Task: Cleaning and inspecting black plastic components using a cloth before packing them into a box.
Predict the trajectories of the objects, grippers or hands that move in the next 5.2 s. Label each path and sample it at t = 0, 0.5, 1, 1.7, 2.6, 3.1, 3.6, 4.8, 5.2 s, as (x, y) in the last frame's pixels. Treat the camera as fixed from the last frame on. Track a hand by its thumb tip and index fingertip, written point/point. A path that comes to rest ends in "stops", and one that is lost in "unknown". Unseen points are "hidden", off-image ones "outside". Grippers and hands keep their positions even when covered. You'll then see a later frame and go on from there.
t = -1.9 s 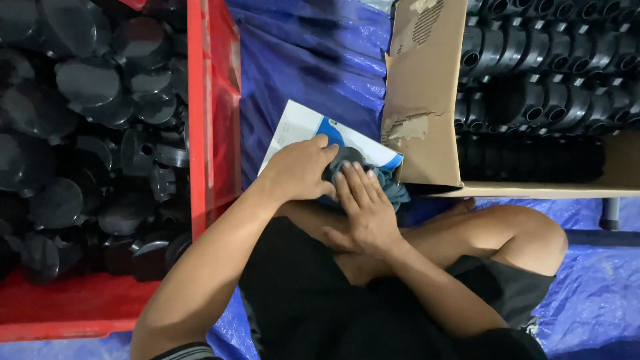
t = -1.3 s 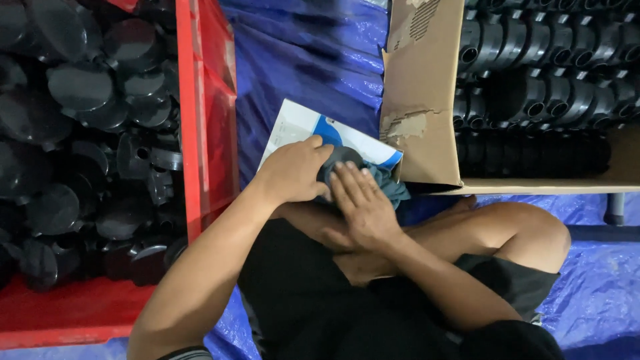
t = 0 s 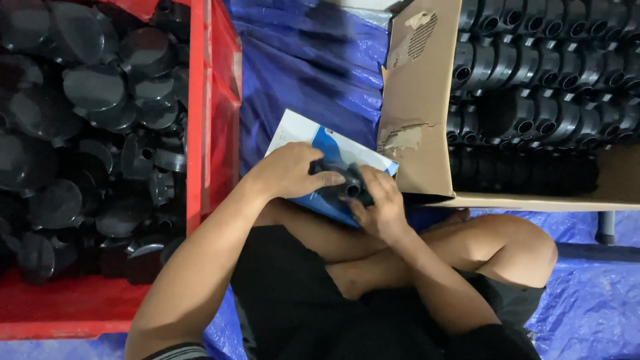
black round plastic component: (337, 179) (342, 177) (345, 175) (344, 179) (349, 176) (353, 177) (351, 177) (346, 181) (348, 175)
dark teal cloth: (364, 190) (364, 192) (369, 187) (381, 179) (377, 184) (375, 188) (365, 194) (370, 185) (376, 183)
left hand: (346, 178)/(323, 163) (338, 192)/(348, 162) (339, 191)/(346, 164) (335, 192)/(343, 165) (341, 185)/(352, 152) (346, 190)/(348, 164) (341, 188)/(347, 163) (336, 186)/(351, 153) (341, 189)/(343, 162)
right hand: (344, 197)/(358, 168) (360, 183)/(363, 170) (349, 184)/(364, 159) (379, 169)/(392, 166) (370, 175)/(370, 168) (376, 180)/(377, 176) (357, 188)/(357, 186) (369, 175)/(366, 169) (375, 178)/(374, 174)

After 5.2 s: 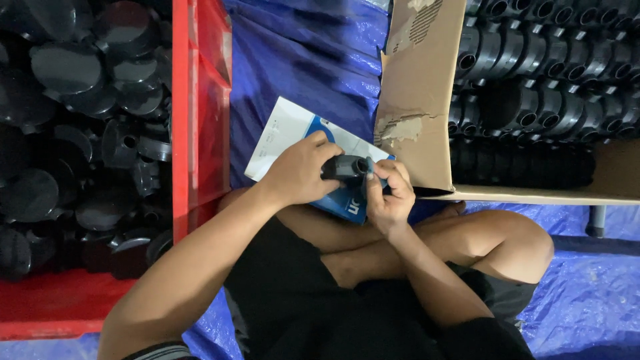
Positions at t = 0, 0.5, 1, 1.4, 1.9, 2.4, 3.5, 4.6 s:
left hand: (337, 182)/(340, 154) (342, 183)/(334, 166) (362, 197)/(350, 157) (349, 194)/(361, 150) (358, 201)/(357, 155) (354, 199)/(359, 160) (344, 196)/(351, 167) (347, 191)/(350, 139)
right hand: (373, 172)/(372, 167) (366, 178)/(371, 174) (363, 172)/(369, 167) (368, 173)/(372, 168) (361, 180)/(360, 179) (367, 177)/(367, 177) (358, 180)/(367, 175) (369, 163)/(371, 160)

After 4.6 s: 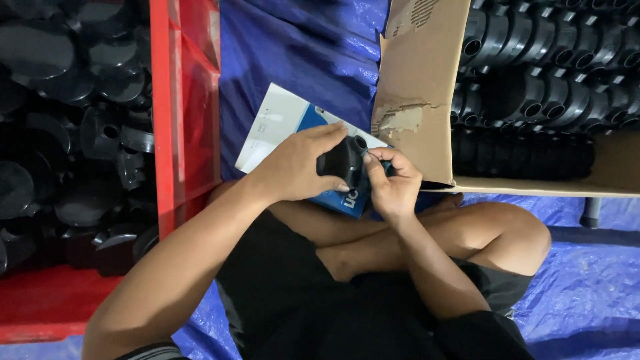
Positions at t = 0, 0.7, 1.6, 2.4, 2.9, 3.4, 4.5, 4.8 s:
dark teal cloth: (378, 170) (367, 169) (370, 164) (377, 168) (374, 181) (375, 185) (359, 179) (350, 150)
left hand: (345, 186)/(348, 131) (340, 182)/(347, 136) (339, 173)/(349, 119) (348, 185)/(355, 136) (343, 181)/(353, 138) (340, 178)/(352, 137) (331, 181)/(350, 145) (328, 177)/(348, 145)
right hand: (368, 156)/(370, 153) (363, 174)/(346, 162) (375, 164)/(361, 151) (375, 163)/(377, 153) (371, 170)/(365, 166) (364, 176)/(367, 172) (359, 175)/(349, 173) (356, 161)/(345, 155)

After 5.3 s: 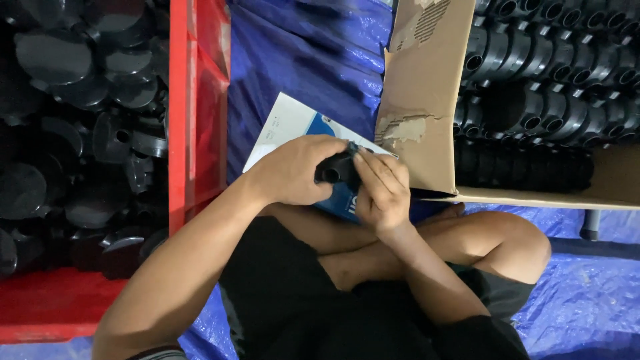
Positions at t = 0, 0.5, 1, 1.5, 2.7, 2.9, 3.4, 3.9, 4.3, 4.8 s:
black round plastic component: (337, 169) (341, 163) (344, 166) (350, 170) stops
dark teal cloth: (355, 158) (363, 180) (368, 161) (365, 166) (374, 180) (371, 157) (370, 156) (374, 163) (377, 175) (378, 179)
left hand: (330, 182)/(350, 152) (332, 177)/(353, 146) (342, 180)/(359, 148) (340, 188)/(353, 154) (351, 186)/(354, 142) (352, 185)/(352, 142) (350, 187)/(351, 145) (356, 190)/(362, 137) (357, 205)/(355, 142) (334, 205)/(358, 152)
right hand: (366, 168)/(353, 156) (366, 196)/(349, 190) (376, 173)/(367, 168) (370, 172)/(365, 161) (378, 174)/(366, 175) (376, 170)/(365, 168) (376, 169)/(365, 167) (380, 166)/(375, 161) (370, 166)/(373, 158) (345, 187)/(371, 159)

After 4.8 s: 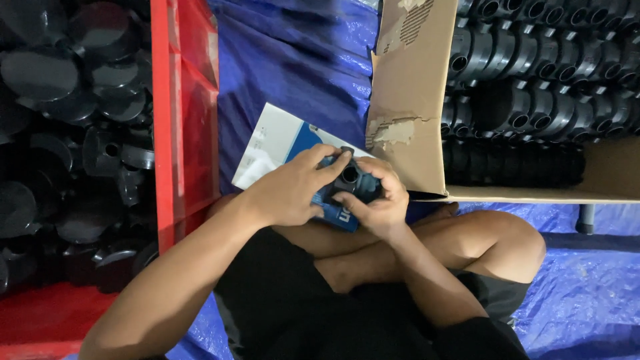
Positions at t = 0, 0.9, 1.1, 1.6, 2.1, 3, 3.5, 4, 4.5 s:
black round plastic component: (343, 177) (330, 182) (335, 174) (340, 177) (341, 187) (340, 172) (335, 170) (334, 168) (330, 167)
dark teal cloth: (368, 186) (356, 177) (355, 174) (368, 179) (362, 179) (357, 176) (363, 183) (355, 184) (352, 185)
left hand: (325, 213)/(347, 159) (327, 194)/(344, 151) (329, 192)/(344, 149) (336, 196)/(343, 165) (335, 204)/(348, 171) (332, 200)/(344, 145) (325, 195)/(341, 140) (322, 192)/(341, 143) (319, 193)/(334, 139)
right hand: (335, 195)/(360, 166) (331, 198)/(339, 180) (353, 183)/(354, 169) (342, 196)/(332, 190) (365, 177)/(360, 174) (354, 173)/(357, 165) (357, 183)/(344, 171) (348, 193)/(326, 181) (352, 197)/(330, 182)

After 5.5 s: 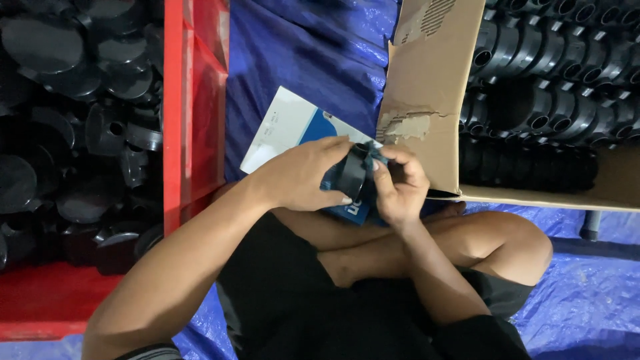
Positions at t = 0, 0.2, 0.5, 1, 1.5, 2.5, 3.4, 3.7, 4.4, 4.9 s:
dark teal cloth: (374, 160) (367, 170) (373, 169) (366, 188) (378, 161) (375, 168) (366, 163) (369, 167) (372, 172) (364, 175)
left hand: (355, 201)/(360, 148) (347, 198)/(348, 148) (349, 198)/(356, 150) (357, 199)/(355, 139) (356, 200)/(364, 155) (353, 187)/(358, 155) (339, 181)/(352, 156) (350, 184)/(360, 155) (352, 183)/(359, 157) (342, 180)/(354, 160)
right hand: (376, 162)/(383, 150) (364, 176)/(366, 166) (359, 175)/(372, 161) (371, 163)/(366, 151) (365, 183)/(361, 173) (385, 155)/(380, 142) (357, 183)/(355, 168) (369, 170)/(371, 155) (382, 170)/(379, 152) (372, 173)/(373, 162)

